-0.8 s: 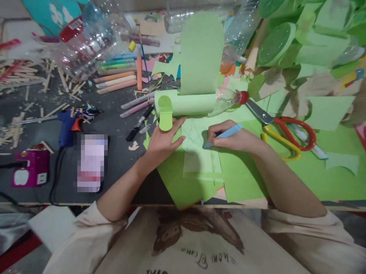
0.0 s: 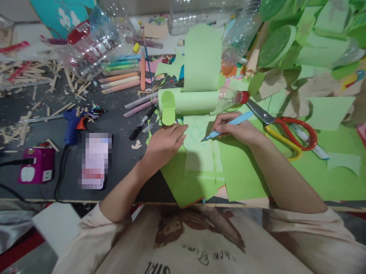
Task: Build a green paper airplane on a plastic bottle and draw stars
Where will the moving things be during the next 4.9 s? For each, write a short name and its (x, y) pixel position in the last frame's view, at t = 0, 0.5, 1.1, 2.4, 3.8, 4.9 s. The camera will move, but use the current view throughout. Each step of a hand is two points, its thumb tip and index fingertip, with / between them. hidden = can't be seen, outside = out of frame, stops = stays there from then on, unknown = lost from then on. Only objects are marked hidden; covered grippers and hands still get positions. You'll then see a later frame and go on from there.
light blue marker: (228, 126) (226, 126) (223, 123) (218, 123) stops
left hand: (182, 136)/(186, 128) (147, 128)/(146, 128) (182, 135)/(186, 124) (189, 135)/(189, 114) stops
right hand: (212, 131)/(216, 133) (211, 128)/(215, 131) (202, 120)/(206, 121) (201, 121)/(202, 124) (201, 123)/(201, 126) (199, 124)/(204, 129)

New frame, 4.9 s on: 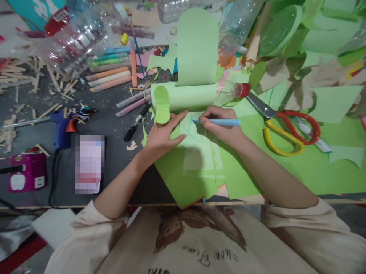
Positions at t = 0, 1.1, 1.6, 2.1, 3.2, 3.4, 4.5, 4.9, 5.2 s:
light blue marker: (216, 122) (215, 125) (205, 128) (204, 128) (207, 128) stops
right hand: (197, 121)/(202, 126) (194, 124)/(196, 128) (190, 129)/(189, 132) (190, 129)/(189, 132) (191, 129)/(191, 133) stops

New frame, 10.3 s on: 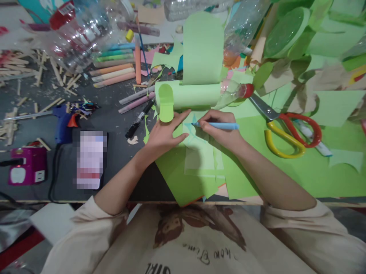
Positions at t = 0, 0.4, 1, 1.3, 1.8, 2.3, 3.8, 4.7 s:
light blue marker: (216, 126) (219, 123) (215, 138) (214, 140) (213, 145) (215, 139) stops
right hand: (199, 125)/(201, 129) (202, 123)/(203, 127) (198, 137)/(199, 140) (197, 138)/(198, 143) (195, 144)/(198, 151) (198, 137)/(198, 142) (200, 137)/(202, 143) (200, 138)/(203, 145)

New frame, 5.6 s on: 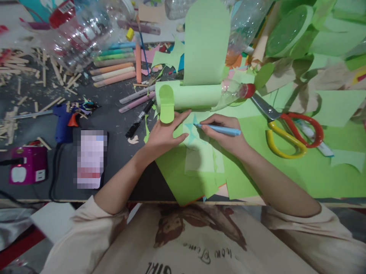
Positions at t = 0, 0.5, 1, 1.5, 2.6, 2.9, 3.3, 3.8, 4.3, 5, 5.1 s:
light blue marker: (218, 129) (216, 132) (217, 133) (219, 133) (225, 135) (228, 128) (221, 128) (226, 126) (224, 128) (227, 125) (220, 128)
right hand: (199, 127)/(200, 130) (198, 133)/(198, 137) (198, 133)/(199, 136) (202, 134)/(204, 140) (207, 132)/(210, 140) (207, 124)/(210, 129) (201, 126)/(203, 130) (205, 124)/(207, 129) (204, 126)/(207, 131) (207, 124)/(208, 126) (203, 126)/(204, 127)

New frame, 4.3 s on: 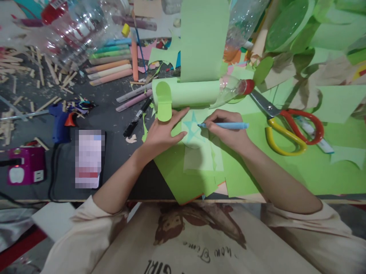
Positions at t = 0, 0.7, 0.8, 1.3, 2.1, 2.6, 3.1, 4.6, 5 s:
light blue marker: (223, 126) (225, 123) (218, 126) (216, 130) (217, 130) (220, 127) (219, 127) (219, 132) (220, 130)
right hand: (202, 124)/(206, 129) (206, 121)/(206, 124) (201, 124)/(203, 125) (198, 130)/(199, 134) (199, 129)/(201, 133) (201, 125)/(204, 129) (200, 125)/(203, 129) (202, 132)/(204, 138) (203, 130)/(205, 135)

